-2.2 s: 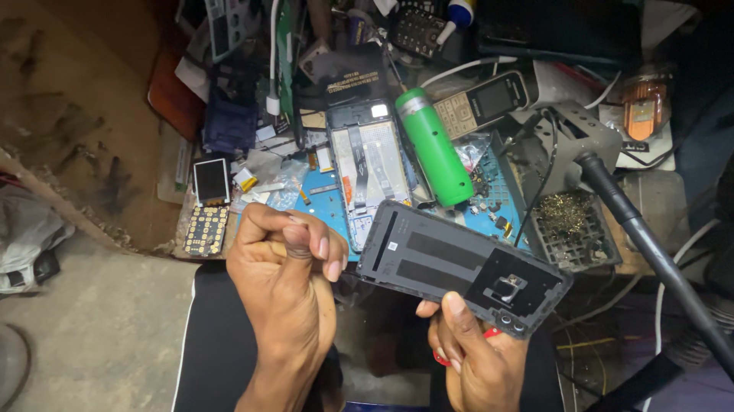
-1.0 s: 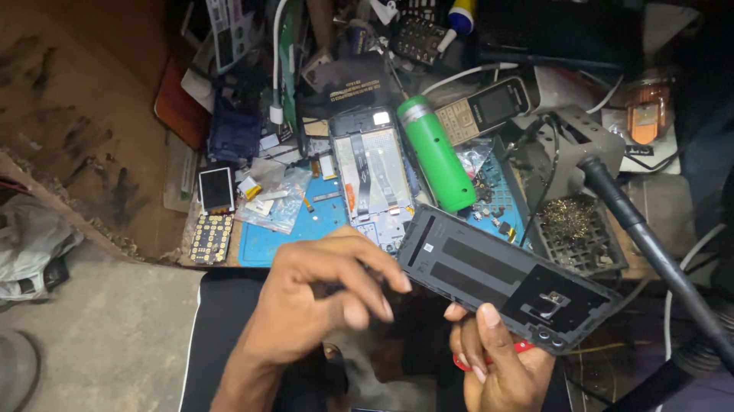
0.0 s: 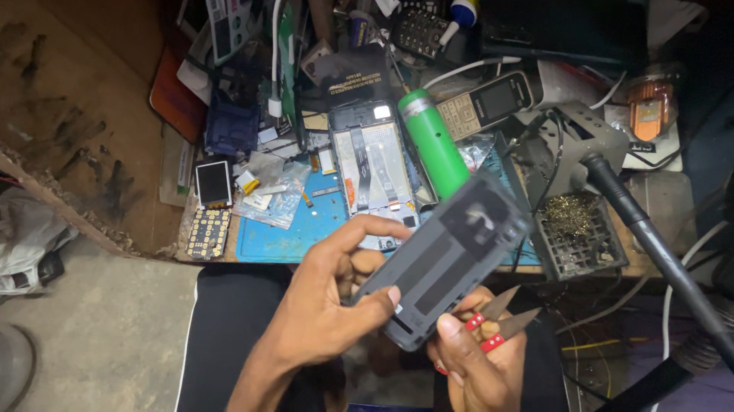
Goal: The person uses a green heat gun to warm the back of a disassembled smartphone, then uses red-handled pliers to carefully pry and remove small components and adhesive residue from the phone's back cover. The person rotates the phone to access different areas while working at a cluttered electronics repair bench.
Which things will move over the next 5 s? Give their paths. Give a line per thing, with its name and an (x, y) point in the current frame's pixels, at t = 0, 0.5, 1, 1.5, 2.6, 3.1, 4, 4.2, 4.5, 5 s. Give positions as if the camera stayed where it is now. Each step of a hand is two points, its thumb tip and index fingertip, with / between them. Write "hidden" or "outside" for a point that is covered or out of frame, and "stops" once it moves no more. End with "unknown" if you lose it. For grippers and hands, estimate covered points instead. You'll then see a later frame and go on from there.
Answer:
dark grey phone back cover: (443, 261) (394, 250) (383, 241) (404, 233) (405, 225) (409, 224) (425, 221) (421, 222) (424, 223) (428, 222)
red-handled snips: (491, 328) (491, 325) (478, 330) (491, 327) (487, 328) (491, 328) (510, 321) (506, 323) (509, 324) (502, 328)
left hand: (390, 300)/(401, 247) (406, 269)/(408, 242) (395, 260)/(398, 241) (393, 256)/(355, 212) (424, 309)/(437, 302) (413, 311)/(429, 308) (418, 290)/(417, 290) (414, 280)/(401, 269) (396, 275)/(367, 262) (368, 257)/(345, 239)
right hand: (451, 322)/(445, 306) (462, 305)/(439, 298) (445, 310)/(423, 307) (455, 305)/(438, 305) (448, 304)/(437, 308) (454, 304)/(443, 301) (474, 293)/(459, 291) (471, 296)/(456, 295) (472, 293)/(460, 291) (468, 299)/(454, 301)

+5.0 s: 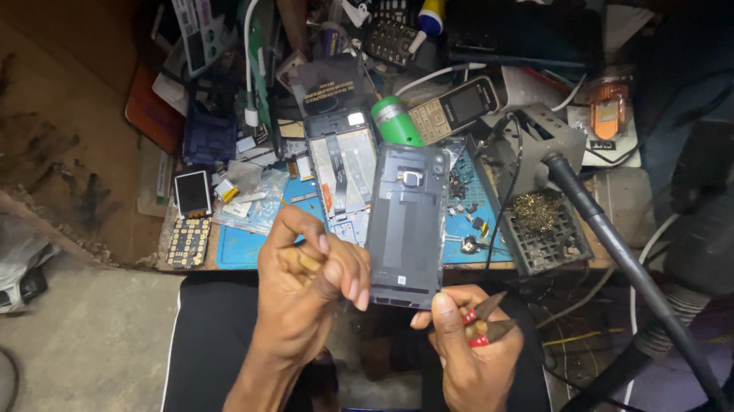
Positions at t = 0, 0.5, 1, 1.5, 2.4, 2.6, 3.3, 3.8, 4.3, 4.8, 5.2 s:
dark grey phone back cover: (406, 227) (414, 222) (437, 236) (441, 232) (471, 231) (449, 233) (462, 233) (464, 234) (463, 232) (435, 237) (397, 242)
red-handled snips: (479, 327) (485, 334) (472, 345) (481, 342) (506, 331) (487, 344) (491, 345) (491, 345) (494, 343) (496, 342) (483, 337)
left hand: (339, 262)/(319, 245) (382, 280)/(368, 251) (412, 299)/(398, 271) (411, 317)/(396, 285) (259, 260)/(261, 240) (351, 278)/(369, 269) (366, 281)/(384, 251) (364, 282)/(380, 268) (383, 328)/(380, 318) (384, 313)/(381, 309) (377, 270)/(388, 269)
right hand: (446, 301)/(433, 303) (452, 300)/(442, 300) (425, 319)/(424, 310) (436, 316)/(431, 311) (467, 305)/(462, 296) (445, 320)/(437, 306) (453, 317)/(452, 297) (454, 318)/(459, 291) (464, 319)/(455, 297) (476, 317)/(449, 306) (463, 321)/(436, 311)

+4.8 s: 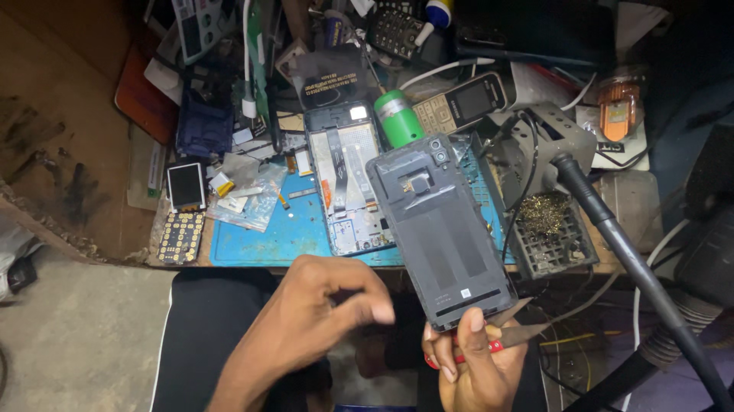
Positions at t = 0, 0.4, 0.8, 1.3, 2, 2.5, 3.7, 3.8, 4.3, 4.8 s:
dark grey phone back cover: (440, 231) (402, 236) (365, 243) (349, 230) (354, 237) (355, 235) (340, 223) (352, 225) (371, 279) (384, 299)
red-handled snips: (500, 340) (487, 335) (477, 330) (442, 324) (441, 324) (441, 324) (438, 353) (486, 329) (439, 336) (454, 332)
left hand: (387, 308)/(383, 304) (381, 264)/(392, 264) (383, 270)/(395, 264) (370, 259)/(376, 243) (374, 260)/(383, 250) (369, 259)/(371, 234) (386, 268)/(388, 257) (391, 280)/(395, 272) (379, 263)/(381, 230) (399, 286)/(403, 259)
right hand: (481, 314)/(453, 302) (468, 319)/(439, 307) (448, 309)/(433, 295) (417, 308)/(428, 277) (411, 303)/(427, 267) (411, 311)/(422, 283) (445, 296)/(415, 295) (468, 291)/(446, 283) (399, 321)/(409, 335) (420, 311)/(418, 314)

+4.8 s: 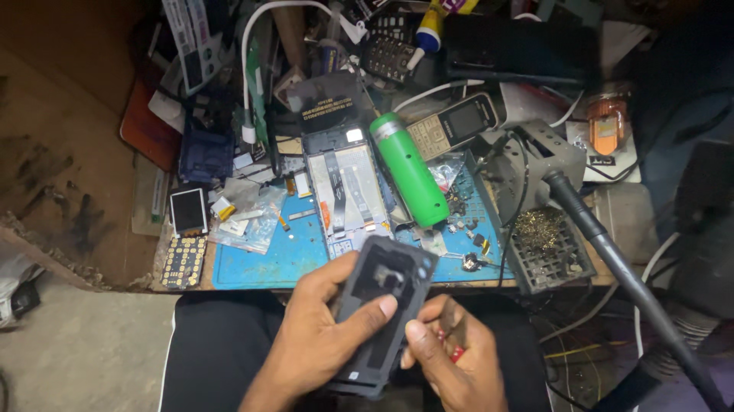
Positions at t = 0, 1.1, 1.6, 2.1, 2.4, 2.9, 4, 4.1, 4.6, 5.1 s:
dark grey phone back cover: (378, 317) (332, 258) (338, 264) (344, 264) (344, 265) (346, 262) (372, 273) (362, 272) (339, 261) (351, 265)
red-handled snips: (451, 348) (430, 324) (430, 366) (428, 368) (428, 369) (429, 370) (419, 384) (418, 385) (439, 378) (445, 384)
left hand: (391, 304)/(395, 277) (358, 263)/(374, 260) (362, 274)/(366, 261) (362, 274)/(370, 264) (363, 274)/(370, 264) (365, 275)/(371, 264) (390, 280)/(397, 273) (377, 281)/(387, 266) (358, 272)/(370, 263) (373, 281)/(381, 278)
right hand: (416, 327)/(414, 330) (433, 317)/(412, 293) (429, 322)/(409, 297) (427, 325)/(404, 302) (426, 325)/(405, 298) (425, 331)/(405, 315) (410, 351)/(387, 337) (410, 356)/(388, 338) (434, 342)/(409, 323) (426, 349)/(402, 341)

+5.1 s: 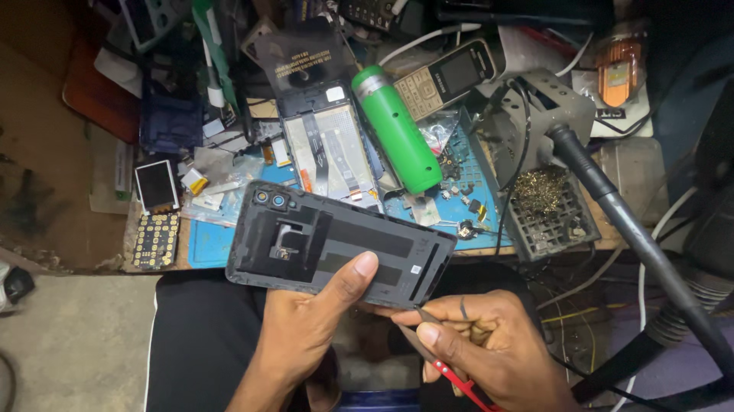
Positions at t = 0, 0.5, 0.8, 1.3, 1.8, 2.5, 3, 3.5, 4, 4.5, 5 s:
dark grey phone back cover: (339, 245) (347, 247) (350, 248) (353, 249) (353, 252) (366, 253) (378, 230) (392, 215) (374, 231) (315, 253) (319, 246)
red-handled snips: (444, 366) (443, 369) (444, 370) (443, 369) (440, 367) (476, 325) (483, 322) (481, 336) (473, 325) (444, 334) (416, 336)
left hand: (363, 262)/(373, 258) (368, 267)/(382, 265) (370, 267)/(384, 265) (372, 267)/(390, 266) (368, 262)/(382, 252) (377, 272)/(387, 277) (425, 310)/(396, 269) (409, 301)/(369, 253) (383, 285)/(391, 274) (355, 273)/(368, 255) (352, 273)/(360, 253)
right hand: (423, 332)/(398, 322) (425, 335)/(406, 329) (428, 336)/(412, 332) (427, 336)/(414, 336) (428, 336)/(416, 344) (439, 308)/(420, 285) (452, 289)/(443, 310) (440, 296)/(431, 321) (438, 297)/(427, 303) (471, 292)/(415, 268) (416, 299)/(397, 290)

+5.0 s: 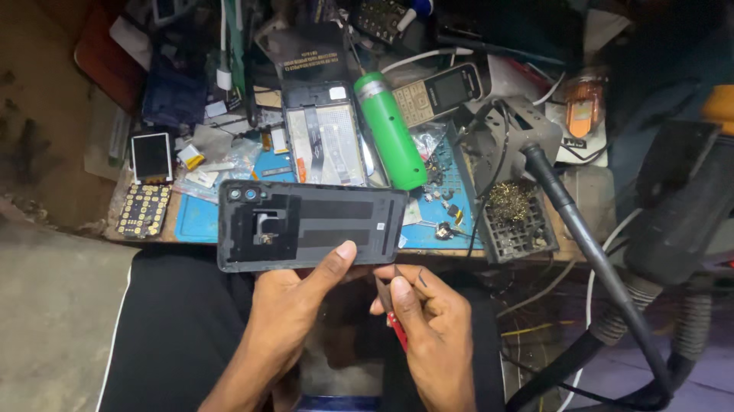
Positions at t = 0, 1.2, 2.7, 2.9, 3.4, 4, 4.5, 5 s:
dark grey phone back cover: (311, 225) (325, 228) (324, 234) (326, 236) (321, 235) (327, 239) (327, 230) (345, 271)
red-handled snips: (393, 316) (393, 318) (395, 306) (393, 304) (396, 312) (398, 302) (392, 302) (430, 305)
left hand: (342, 252)/(347, 237) (353, 255)/(361, 248) (352, 254)/(361, 240) (354, 253)/(365, 244) (351, 253)/(361, 236) (356, 257)/(367, 244) (352, 253)/(357, 232) (367, 304)/(373, 284)
right hand: (397, 281)/(378, 274) (391, 287)/(380, 275) (397, 283)/(389, 266) (394, 284)/(386, 276) (404, 281)/(388, 276) (403, 277)/(393, 273) (394, 285)/(385, 283) (398, 291)/(396, 277)

